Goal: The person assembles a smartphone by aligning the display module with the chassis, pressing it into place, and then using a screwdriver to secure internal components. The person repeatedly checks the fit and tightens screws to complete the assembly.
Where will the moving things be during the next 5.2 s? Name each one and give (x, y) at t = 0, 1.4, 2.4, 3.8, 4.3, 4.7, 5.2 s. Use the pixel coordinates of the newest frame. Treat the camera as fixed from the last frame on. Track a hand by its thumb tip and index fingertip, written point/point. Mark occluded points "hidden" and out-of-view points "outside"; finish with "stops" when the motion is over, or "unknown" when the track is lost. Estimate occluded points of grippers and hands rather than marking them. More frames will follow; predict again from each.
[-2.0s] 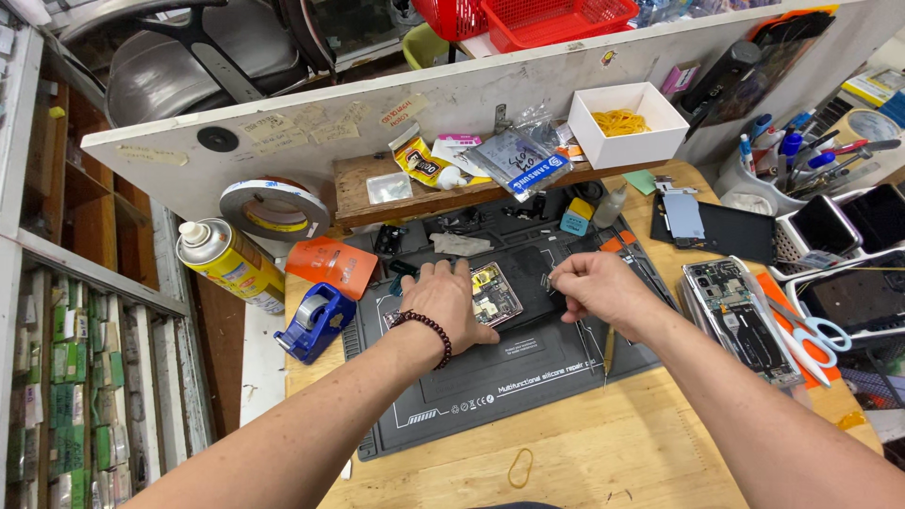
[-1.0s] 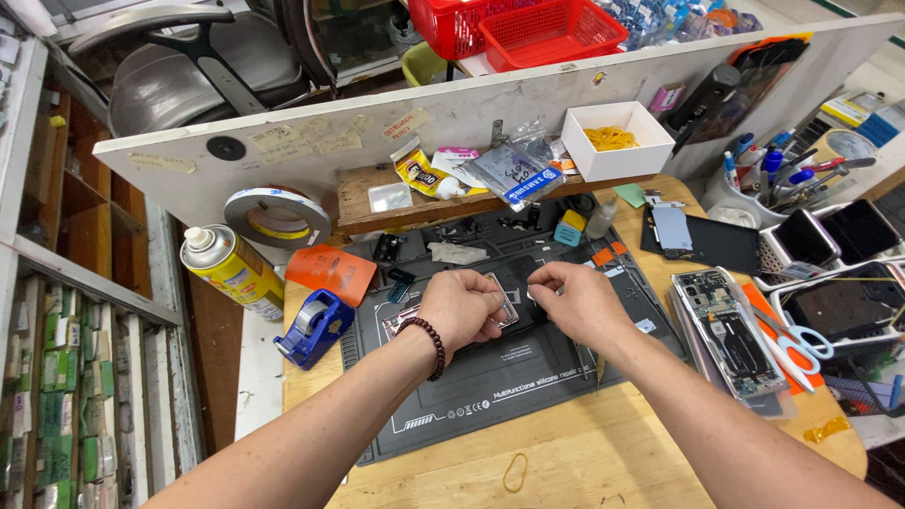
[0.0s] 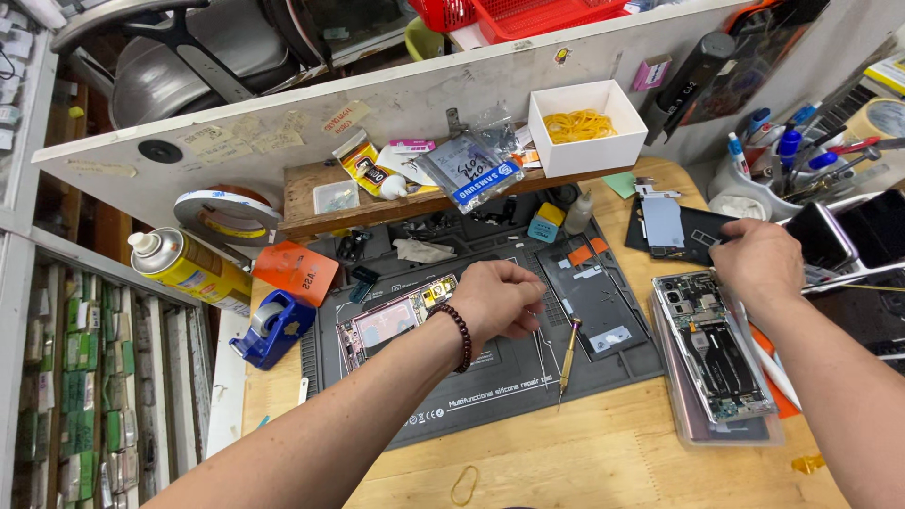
pink open smartphone chassis: (400, 318) (400, 319) (415, 315) (417, 308) (412, 305) (418, 297) (422, 297)
left hand: (541, 287)/(540, 291) (466, 342)/(457, 297) (459, 335)/(427, 284) (475, 334)/(449, 268) (478, 328)/(443, 279) (484, 317)/(441, 267) (484, 319)/(442, 267)
right hand: (719, 249)/(728, 230) (556, 282)/(559, 282) (619, 313)/(624, 313) (507, 315)/(512, 320) (506, 309)/(510, 316) (503, 296)/(507, 303) (502, 298)/(507, 306)

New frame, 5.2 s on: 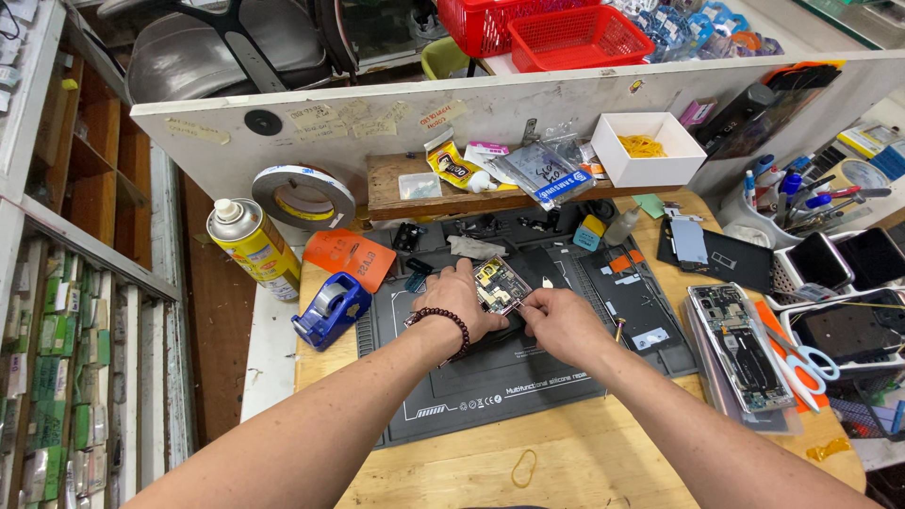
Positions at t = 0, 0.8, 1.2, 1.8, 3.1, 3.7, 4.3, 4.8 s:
gold precision screwdriver: (617, 339) (617, 339) (614, 331) (535, 268) (500, 264) (495, 264) (507, 261) (533, 257)
left hand: (505, 328)/(464, 276) (501, 342)/(475, 280) (491, 354)/(476, 275) (495, 344)/(472, 280) stops
right hand: (522, 309)/(524, 317) (597, 312)/(619, 318) (611, 298)/(623, 312) (547, 256)/(546, 247) (509, 261)/(496, 250) (507, 262)/(495, 253) (525, 267)/(510, 252) (531, 259)/(523, 246)

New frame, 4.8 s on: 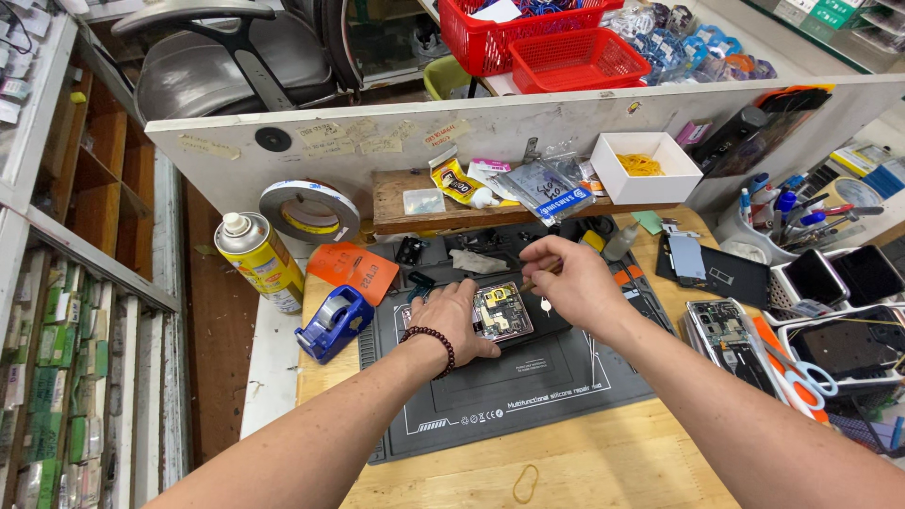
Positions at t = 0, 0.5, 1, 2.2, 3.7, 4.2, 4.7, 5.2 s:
pink open smartphone chassis: (481, 315) (479, 316) (480, 316) (480, 316) (431, 322) (468, 317) (479, 315) (478, 314)
gold precision screwdriver: (537, 277) (540, 285) (542, 286) (543, 284) (672, 333) (569, 317) (563, 317) (553, 313)
left hand: (497, 359)/(474, 295) (497, 359)/(474, 295) (498, 359)/(473, 297) (500, 360)/(473, 289) (557, 295)/(561, 297) (496, 353)/(476, 285) (516, 351)/(491, 300) (515, 349)/(488, 299)
right hand: (532, 274)/(524, 261) (537, 277)/(530, 263) (538, 278)/(533, 263) (540, 275)/(539, 258) (696, 324)/(694, 324) (578, 312)/(574, 293) (569, 310)/(564, 292) (557, 311)/(552, 290)

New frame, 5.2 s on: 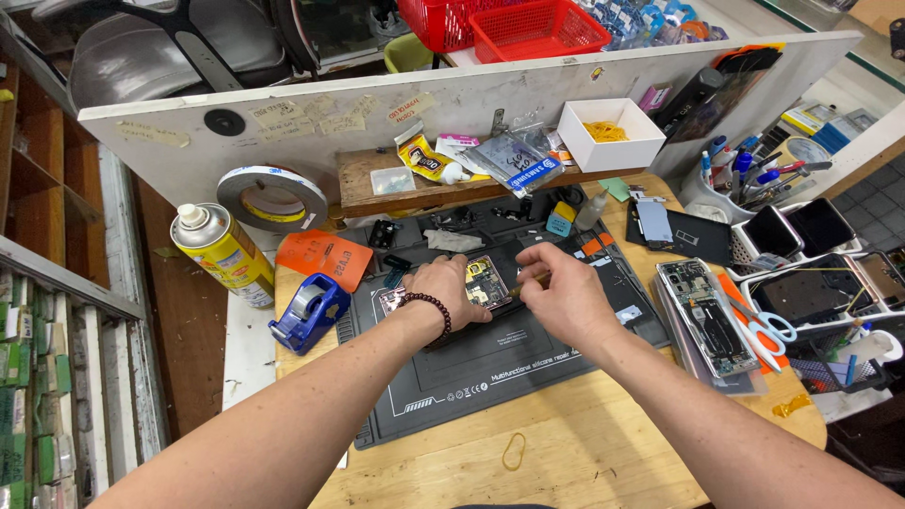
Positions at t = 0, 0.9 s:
gold precision screwdriver: (525, 284) (480, 282)
right hand: (528, 282)/(522, 262) (498, 283)/(489, 272)

